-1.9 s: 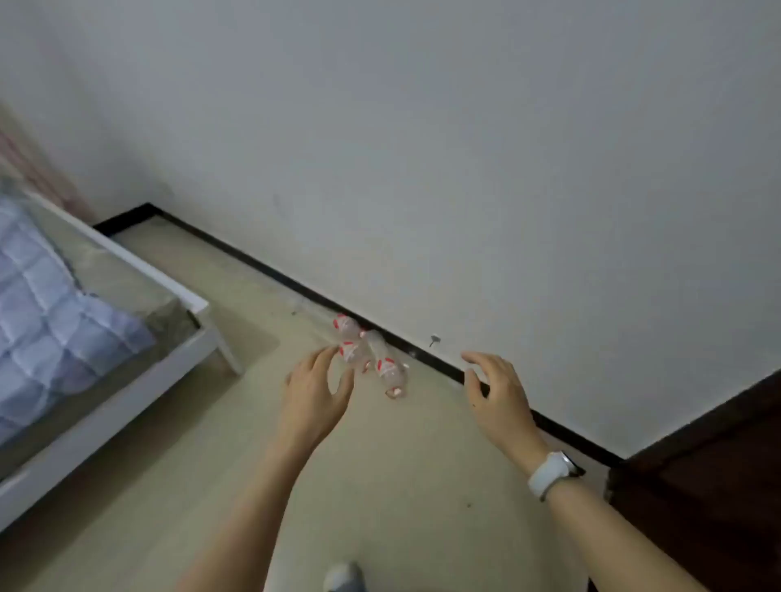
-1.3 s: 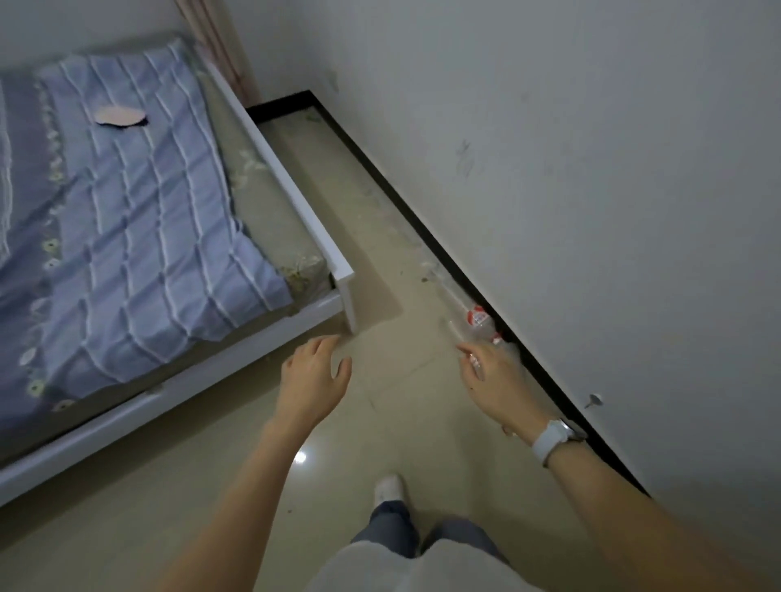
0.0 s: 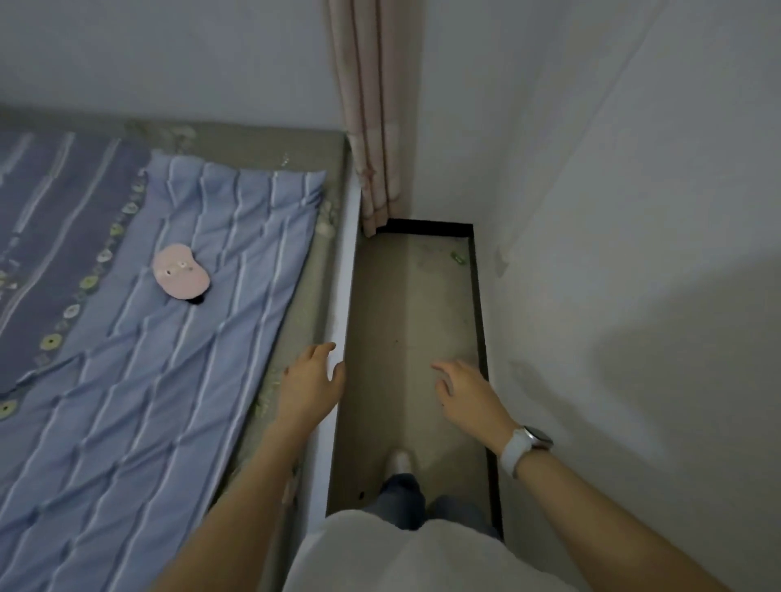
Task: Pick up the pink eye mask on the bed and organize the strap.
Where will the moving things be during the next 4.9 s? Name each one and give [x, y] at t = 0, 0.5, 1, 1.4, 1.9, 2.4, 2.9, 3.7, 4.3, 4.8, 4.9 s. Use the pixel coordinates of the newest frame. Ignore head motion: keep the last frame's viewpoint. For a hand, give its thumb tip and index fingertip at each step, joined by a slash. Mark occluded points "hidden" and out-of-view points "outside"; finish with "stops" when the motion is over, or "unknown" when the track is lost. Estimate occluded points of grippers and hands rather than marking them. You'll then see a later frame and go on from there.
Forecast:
pink eye mask: [181, 272] [181, 272] [179, 269] [186, 266] [213, 236] [207, 224] [217, 198] [232, 197] [237, 196] [244, 202] [244, 200]
left hand: [339, 370]/[329, 350] [260, 256]/[248, 256] [193, 274]/[180, 288] [173, 273]/[169, 272] [196, 232]/[196, 231] [179, 217]/[165, 218] [194, 195]/[197, 187] [199, 198]/[192, 201] [202, 192]/[198, 191] [209, 190]/[209, 176] [210, 189]/[210, 174]
right hand: [440, 384]/[434, 367] [334, 217]/[328, 218] [247, 240]/[232, 232] [250, 263]/[229, 250] [213, 232]/[178, 216] [205, 211]/[191, 205] [209, 178]/[201, 185] [220, 164]/[211, 162] [219, 168]/[213, 163] [224, 174]/[210, 177] [228, 182]/[198, 180]

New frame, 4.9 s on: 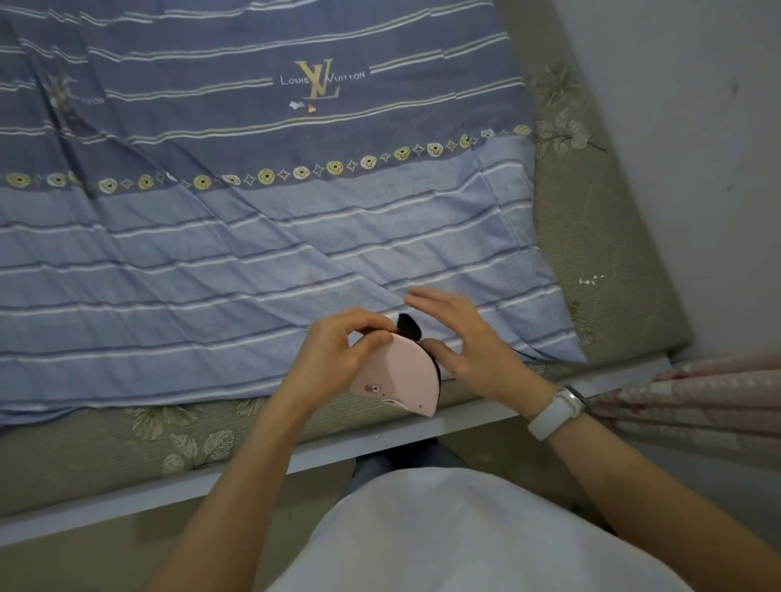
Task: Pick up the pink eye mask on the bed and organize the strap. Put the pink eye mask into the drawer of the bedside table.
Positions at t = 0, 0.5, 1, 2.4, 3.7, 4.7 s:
pink eye mask: [400, 373] [354, 379] [349, 391] [364, 395] [349, 330] outside
left hand: [389, 329]/[402, 328] [351, 330]/[364, 333] [350, 344]/[361, 349] [362, 340]/[373, 344] [295, 329]/[292, 330] outside
right hand: [420, 337]/[404, 299] [451, 313]/[433, 310] [447, 299]/[451, 292] [392, 357]/[371, 316] [369, 332]/[363, 326] outside

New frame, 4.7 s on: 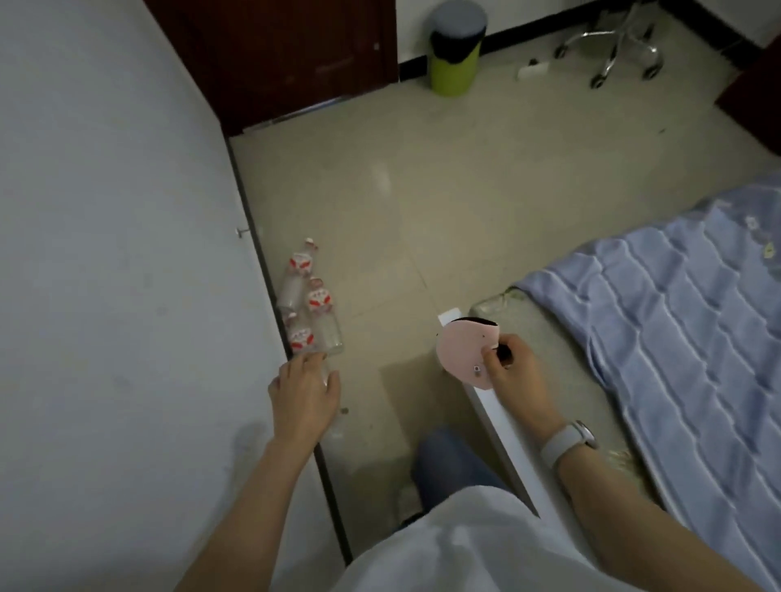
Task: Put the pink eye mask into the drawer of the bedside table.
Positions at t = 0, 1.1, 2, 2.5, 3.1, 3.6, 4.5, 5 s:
pink eye mask: [470, 352] outside outside outside outside outside stops
left hand: [331, 372]/[321, 356] outside outside outside outside outside outside outside
right hand: [485, 347]/[485, 340] outside outside outside outside outside outside outside

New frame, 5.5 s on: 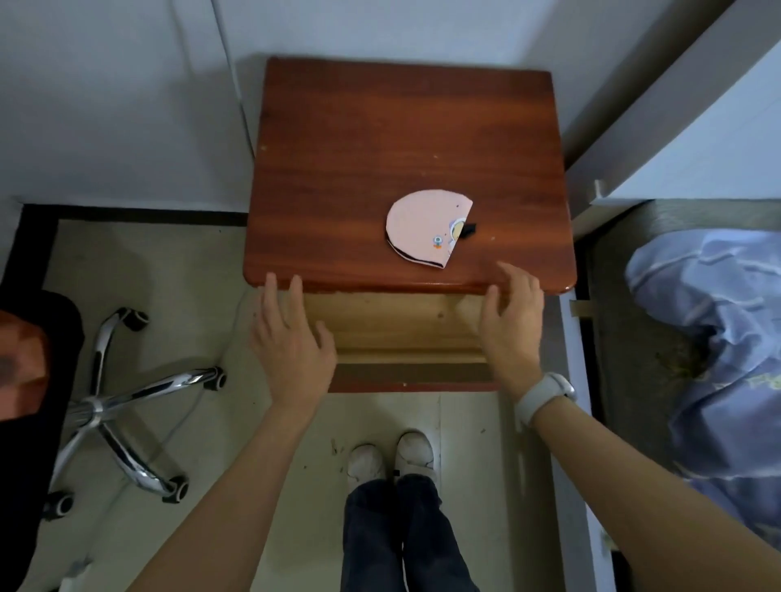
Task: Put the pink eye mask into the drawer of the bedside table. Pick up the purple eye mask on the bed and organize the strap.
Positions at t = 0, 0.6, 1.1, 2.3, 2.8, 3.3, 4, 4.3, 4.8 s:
pink eye mask: [427, 227] [392, 252] [350, 326] [337, 322] stops
left hand: [316, 323]/[293, 278] [323, 313]/[305, 267] [308, 404]/[287, 367] [595, 398]/[589, 355] outside outside/[764, 297] outside outside outside
right hand: [493, 285]/[499, 261] [419, 246]/[426, 242] [370, 325]/[374, 318] [759, 487]/[738, 464] outside outside outside outside outside

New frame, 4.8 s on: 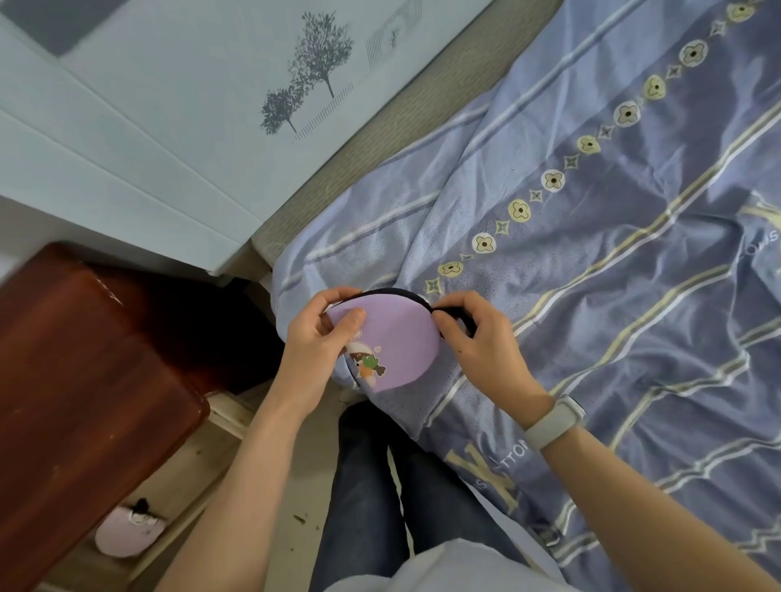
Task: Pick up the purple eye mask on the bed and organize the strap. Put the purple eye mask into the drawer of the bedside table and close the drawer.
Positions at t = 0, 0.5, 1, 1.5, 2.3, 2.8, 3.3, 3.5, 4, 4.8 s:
purple eye mask: [388, 341] [403, 337] [398, 333] [344, 315] [385, 323] [378, 343] [256, 450] [199, 509] [166, 492] [161, 498]
left hand: [363, 310]/[363, 293] [376, 300]/[373, 295] [375, 285]/[369, 278] [329, 274]/[316, 307] [386, 316]/[365, 291] [359, 337]/[355, 324] [218, 463]/[213, 446] [161, 550]/[158, 533] [162, 579]/[164, 567] [177, 574]/[167, 568]
right hand: [434, 311]/[429, 306] [452, 303]/[443, 302] [427, 308]/[425, 319] [436, 351]/[424, 353] [426, 305]/[422, 294] [403, 328]/[410, 290] [275, 441]/[268, 437] [218, 497]/[218, 485] [180, 473]/[185, 462] [250, 507]/[235, 504]

